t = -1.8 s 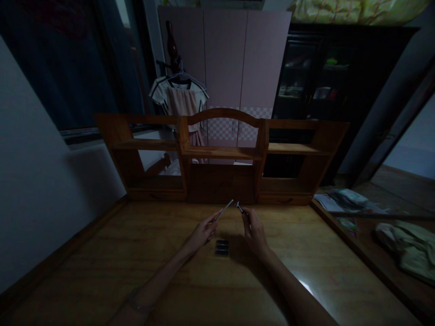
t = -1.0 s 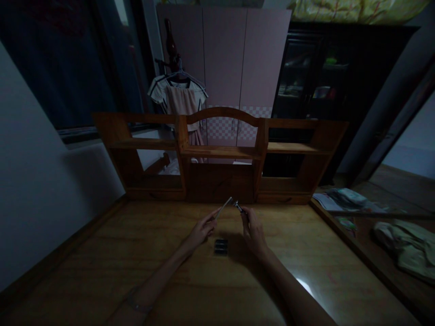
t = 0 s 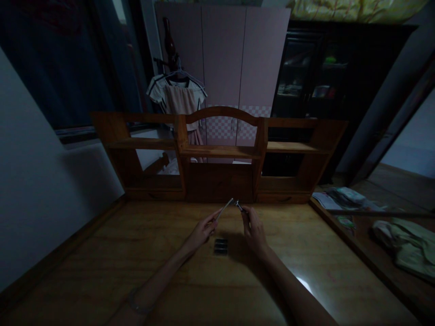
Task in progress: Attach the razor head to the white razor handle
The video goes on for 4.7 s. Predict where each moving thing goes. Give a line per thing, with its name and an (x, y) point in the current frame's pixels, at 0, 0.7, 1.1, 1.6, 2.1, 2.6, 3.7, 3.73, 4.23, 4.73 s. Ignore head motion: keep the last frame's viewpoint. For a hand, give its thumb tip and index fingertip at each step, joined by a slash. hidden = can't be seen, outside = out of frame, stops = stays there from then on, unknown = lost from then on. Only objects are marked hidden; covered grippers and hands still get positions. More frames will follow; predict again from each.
right hand: (245, 216)/(241, 210) (245, 216)/(240, 210) (245, 215)/(240, 210) (241, 217)/(239, 219) (248, 213)/(246, 219) stops

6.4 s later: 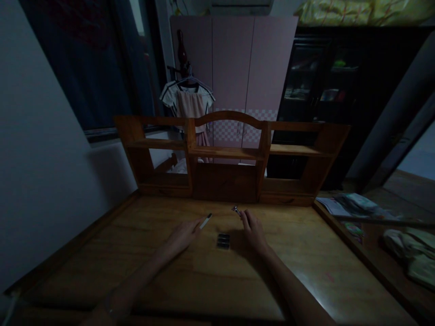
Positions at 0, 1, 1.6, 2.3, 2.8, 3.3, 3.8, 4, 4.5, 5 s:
silver-white razor handle: (241, 216) hidden (242, 217) (243, 215) (239, 216) (236, 222) (235, 223) stops
dark razor head cartridge: (224, 241) (226, 240) (226, 240) (228, 226) (222, 215) (224, 217) (224, 219) stops

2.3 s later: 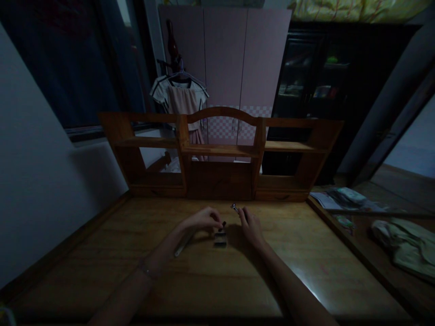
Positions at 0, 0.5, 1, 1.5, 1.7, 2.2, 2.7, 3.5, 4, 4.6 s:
silver-white razor handle: (239, 213) (235, 215) (232, 220) stops
dark razor head cartridge: (224, 225) (218, 213) (219, 216) stops
left hand: (223, 228)/(221, 227) (218, 216)/(220, 216) (217, 219)/(219, 217) (219, 220)/(222, 215) (219, 221)/(222, 216) (220, 222)/(222, 217) (220, 225)/(222, 221) (219, 220)/(224, 217) stops
right hand: (240, 212)/(239, 216) (233, 214)/(232, 221) (230, 219)/(231, 229) (228, 221)/(233, 232) stops

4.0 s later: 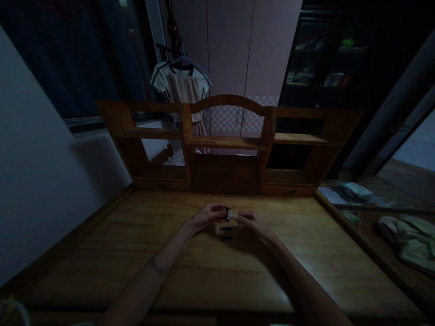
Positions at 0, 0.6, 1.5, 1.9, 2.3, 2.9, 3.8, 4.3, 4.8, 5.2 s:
silver-white razor handle: (239, 217) (238, 218) (239, 217) (239, 218) (240, 218) (239, 216) (246, 213) (257, 212) (251, 215) (251, 219)
dark razor head cartridge: (227, 213) (227, 213) (228, 213) (228, 214) (229, 213) (230, 212) (233, 207) (247, 205) (240, 210) (240, 209)
left hand: (226, 213)/(229, 208) (227, 215)/(230, 210) (228, 214)/(231, 210) (228, 215)/(231, 211) (229, 215)/(231, 210) (230, 214)/(230, 210) (240, 206)/(237, 201) (253, 208)/(251, 206) (243, 212)/(243, 209) (239, 214)/(241, 210)
right hand: (237, 217)/(241, 227) (236, 217)/(240, 227) (237, 217)/(242, 227) (236, 219)/(241, 228) (236, 218)/(239, 227) (237, 214)/(238, 223) (185, 282)/(170, 260) (194, 257)/(187, 252) (244, 233)/(253, 207) (249, 219)/(247, 212)

